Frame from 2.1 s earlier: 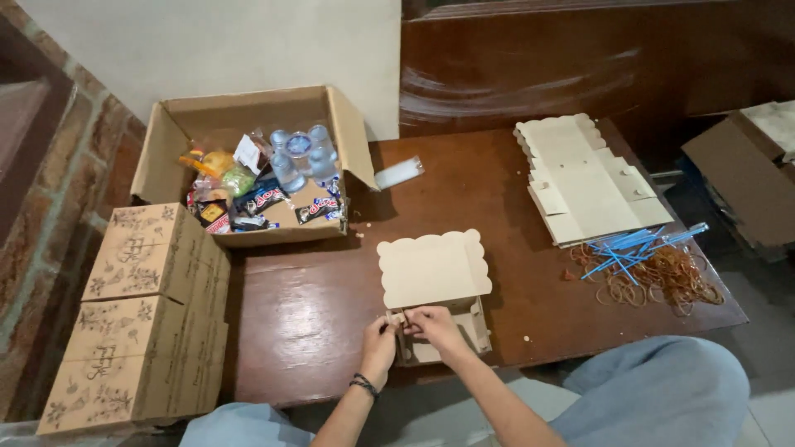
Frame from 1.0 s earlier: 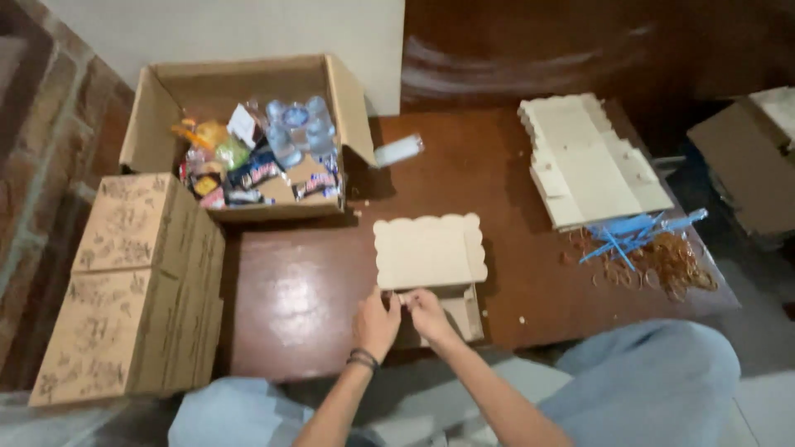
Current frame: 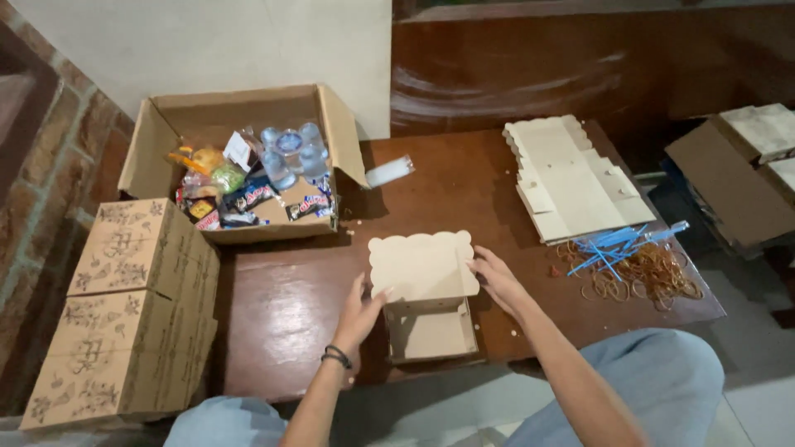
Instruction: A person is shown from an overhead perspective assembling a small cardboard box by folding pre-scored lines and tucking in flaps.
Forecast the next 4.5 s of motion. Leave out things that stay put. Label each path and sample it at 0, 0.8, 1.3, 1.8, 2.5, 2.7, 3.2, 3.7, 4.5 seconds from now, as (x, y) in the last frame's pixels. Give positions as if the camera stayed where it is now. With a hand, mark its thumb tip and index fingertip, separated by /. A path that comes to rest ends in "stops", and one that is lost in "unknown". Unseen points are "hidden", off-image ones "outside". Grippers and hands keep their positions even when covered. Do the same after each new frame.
small scalloped-lid cardboard box: (426, 299) (422, 325) (424, 327) (426, 332) (418, 323) (416, 320) (413, 318) (426, 311) (433, 306)
left hand: (390, 290)/(362, 278) (373, 296)/(389, 296) (379, 295)/(381, 280) (371, 302)/(382, 295) (375, 298)/(386, 292) (368, 292)/(377, 288) (363, 306)/(367, 276) (383, 300)/(386, 302) (381, 303)/(385, 301)
right hand: (465, 261)/(474, 249) (467, 280)/(452, 285) (464, 291)/(445, 265) (392, 296)/(397, 296) (414, 294)/(417, 294) (443, 290)/(446, 290) (457, 278)/(476, 249) (383, 293)/(395, 295) (397, 303)/(395, 304)

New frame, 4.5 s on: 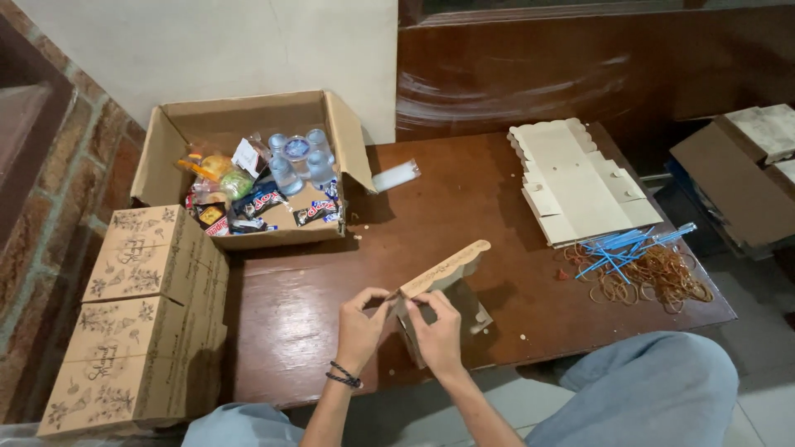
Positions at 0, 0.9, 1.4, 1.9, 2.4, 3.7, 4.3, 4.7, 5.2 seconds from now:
left hand: (391, 301)/(395, 299) (400, 305)/(405, 305) (402, 307)/(408, 306) (402, 310)/(410, 306) (398, 311)/(410, 307) (406, 311)/(412, 308) (405, 311)/(411, 309) (407, 314)/(413, 313) (410, 316)/(412, 313)
right hand: (408, 301)/(405, 301) (413, 309)/(410, 310) (413, 311)/(413, 311) (414, 311)/(413, 309) (422, 308)/(417, 304) (418, 314)/(414, 305) stops

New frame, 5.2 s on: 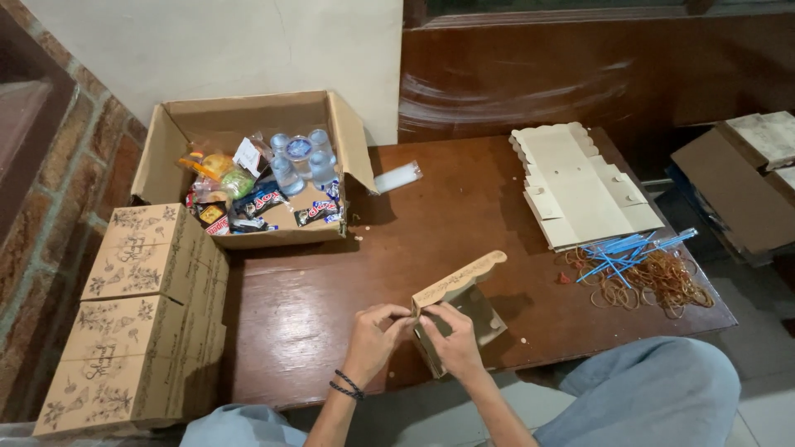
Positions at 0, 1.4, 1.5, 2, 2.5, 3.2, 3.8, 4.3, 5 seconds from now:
small scalloped-lid cardboard box: (458, 312) (421, 331) (422, 325) (432, 330) (410, 338) (386, 331) (392, 328) stops
left hand: (412, 319)/(414, 317) (367, 304)/(362, 279) (365, 304)/(357, 277) (400, 321)/(379, 304) (435, 327)/(437, 340) (429, 330)/(430, 327) (432, 331)/(439, 319) (434, 333)/(438, 324) (434, 329)/(437, 328)
right hand: (422, 319)/(421, 310) (455, 321)/(463, 322) (472, 318)/(483, 302) (467, 307)/(483, 328) (454, 325)/(453, 330) (448, 326)/(441, 320) stops

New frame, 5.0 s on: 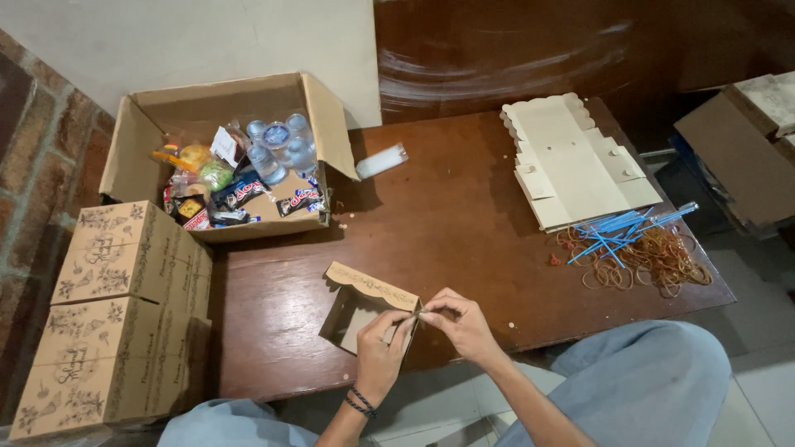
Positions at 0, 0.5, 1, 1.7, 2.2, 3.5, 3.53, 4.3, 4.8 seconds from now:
small scalloped-lid cardboard box: (369, 314) (369, 315) (368, 314) (368, 311) (369, 311) (379, 310) (380, 310) (388, 310) (417, 302)
left hand: (411, 320)/(415, 318) (409, 320)/(412, 321) (408, 321)/(413, 318) (406, 319)/(411, 322) (411, 321)/(414, 315) (421, 335)/(421, 305) (423, 335)/(422, 305) (438, 342)/(436, 306) (435, 370)/(439, 333)
right hand: (421, 317)/(420, 314) (421, 315)/(420, 314) (421, 316)/(419, 315) (421, 315)/(420, 314) (421, 315)/(419, 313) (428, 308)/(427, 310) (429, 308)/(427, 309) (438, 310)/(440, 309) (466, 278)/(469, 281)

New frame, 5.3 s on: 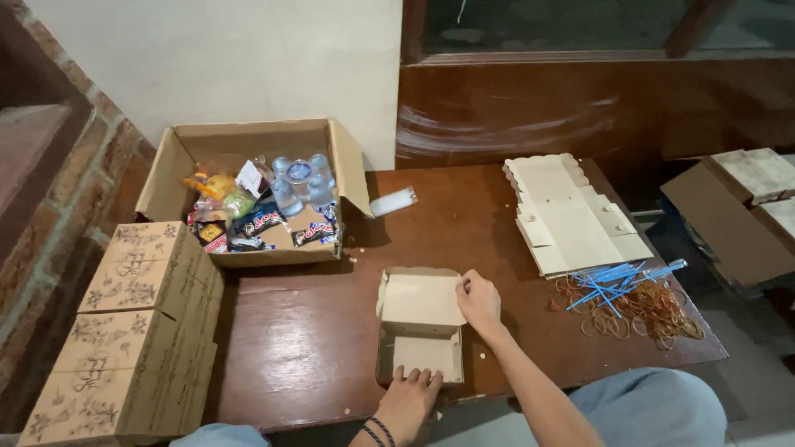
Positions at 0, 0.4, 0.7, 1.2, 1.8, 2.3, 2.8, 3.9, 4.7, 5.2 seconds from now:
round pastry in clear wrapper: (206, 210) (206, 210) (206, 210) (206, 210) (206, 210) (206, 210) (206, 210) (209, 206) (362, 314) (422, 336)
left hand: (428, 406)/(439, 374) (430, 411)/(440, 371) (427, 409)/(435, 359) (435, 383)/(429, 346) (386, 337)/(381, 310) (390, 335)/(379, 307) (353, 314)/(328, 299) (250, 242)/(223, 215) (362, 346)/(344, 316) (408, 358)/(403, 324)
right hand: (460, 280)/(461, 288) (456, 286)/(452, 291) (438, 274)/(439, 287) (498, 297)/(497, 290) (447, 322)/(450, 296) (450, 317)/(453, 299) (449, 333)/(448, 319) (449, 336)/(450, 327) (485, 325)/(469, 320) (455, 340)/(440, 329)

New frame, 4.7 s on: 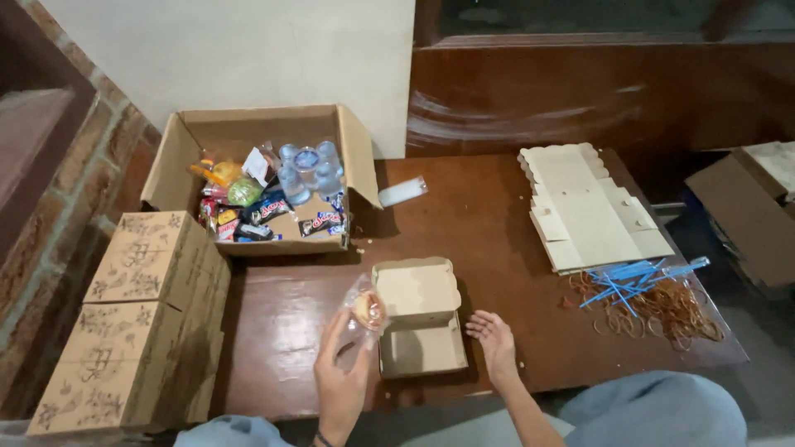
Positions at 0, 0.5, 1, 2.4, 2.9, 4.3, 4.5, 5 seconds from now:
round pastry in clear wrapper: (366, 309) (428, 332) (444, 335) (407, 346) (408, 343) (413, 351) stops
left hand: (366, 340)/(349, 309) (413, 353)/(409, 318) (379, 333)/(367, 311) (398, 356)/(377, 322) (392, 364)/(390, 319) (369, 321)/(345, 305) (349, 310)/(329, 289) (327, 220)/(322, 194)
right hand: (494, 320)/(477, 313) (462, 336)/(447, 323) (441, 336)/(449, 324) (408, 354)/(414, 355) (409, 364)/(400, 354) (480, 337)/(475, 331) (480, 338)/(474, 332) (487, 340)/(484, 333)

